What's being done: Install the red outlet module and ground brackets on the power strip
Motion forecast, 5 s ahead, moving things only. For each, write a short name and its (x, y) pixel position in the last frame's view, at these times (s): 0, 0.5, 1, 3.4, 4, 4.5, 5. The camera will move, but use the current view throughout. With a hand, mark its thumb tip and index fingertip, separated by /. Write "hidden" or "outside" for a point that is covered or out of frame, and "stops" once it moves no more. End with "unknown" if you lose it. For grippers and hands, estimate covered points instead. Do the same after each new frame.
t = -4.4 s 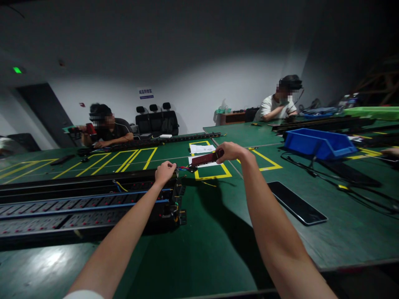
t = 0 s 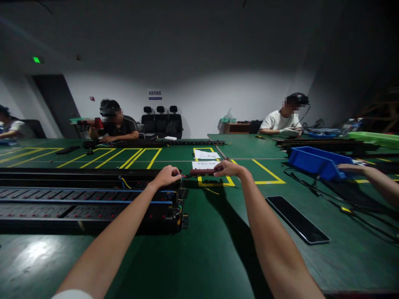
red outlet module with wires: (204, 172) (203, 172) hidden (195, 174) stops

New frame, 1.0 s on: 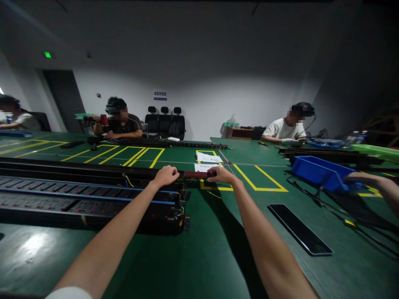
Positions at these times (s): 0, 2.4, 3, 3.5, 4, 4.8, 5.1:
left hand: (179, 174)/(176, 176) (186, 178)/(179, 179) (186, 178)/(182, 180) (186, 178)/(184, 180) (185, 179)/(185, 180) (180, 176)/(185, 176) (180, 177)/(185, 176)

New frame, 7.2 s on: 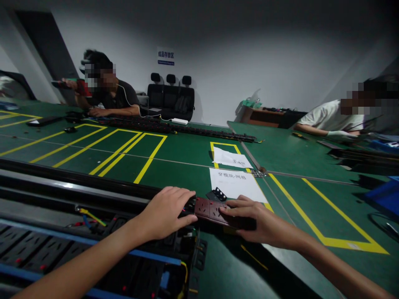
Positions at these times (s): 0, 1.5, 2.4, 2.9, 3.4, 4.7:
left hand: (197, 219)/(196, 194) (196, 219)/(196, 197) (196, 222)/(196, 196) (196, 221)/(193, 204) (194, 218)/(188, 216) (191, 215)/(191, 211)
right hand: (241, 230)/(215, 212) (223, 232)/(208, 203) (224, 230)/(206, 200) (217, 223)/(208, 198) (215, 219)/(210, 195) (216, 227)/(206, 203)

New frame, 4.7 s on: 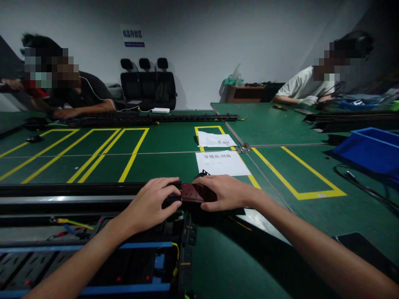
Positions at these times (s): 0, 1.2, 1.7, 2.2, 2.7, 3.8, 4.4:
left hand: (178, 203)/(179, 198) (183, 193)/(180, 196) (185, 196)/(178, 194) (187, 200)/(180, 193) (189, 203)/(179, 194) stops
right hand: (203, 207)/(192, 188) (193, 205)/(189, 192) (196, 206)/(189, 190) (196, 207)/(190, 189) (195, 208)/(189, 192) (193, 207)/(189, 198) (193, 206)/(192, 199)

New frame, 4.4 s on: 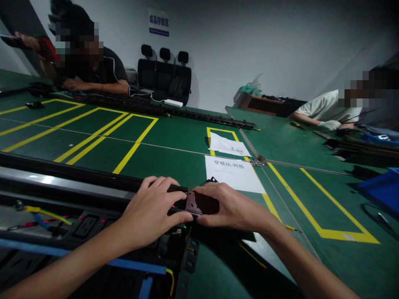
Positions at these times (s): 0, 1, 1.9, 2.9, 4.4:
left hand: (192, 215)/(188, 203) (193, 216)/(185, 197) (182, 215)/(176, 211) (179, 197)/(181, 196) (179, 198)/(180, 198)
right hand: (198, 220)/(197, 210) (203, 220)/(207, 210) (204, 219)/(206, 212) (202, 220)/(209, 211) (200, 221)/(201, 212)

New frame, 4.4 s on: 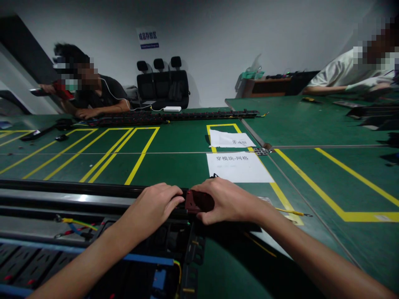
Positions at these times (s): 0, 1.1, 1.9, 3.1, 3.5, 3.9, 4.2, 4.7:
red outlet module with wires: (210, 202) (214, 206) (217, 205) (214, 203) (200, 201) (200, 201) (196, 201) (187, 201)
left hand: (181, 198)/(183, 199) (182, 214)/(182, 191) (182, 214)/(182, 188) (177, 203)/(176, 194) (162, 201)/(162, 200) (163, 202)/(163, 196) (162, 200)/(163, 199) (160, 190)/(159, 189)
right hand: (202, 217)/(202, 209) (243, 208)/(233, 181) (254, 221)/(242, 199) (246, 221)/(236, 198) (208, 219)/(201, 194) (205, 216)/(198, 200) (203, 216)/(197, 202) (195, 222)/(190, 192)

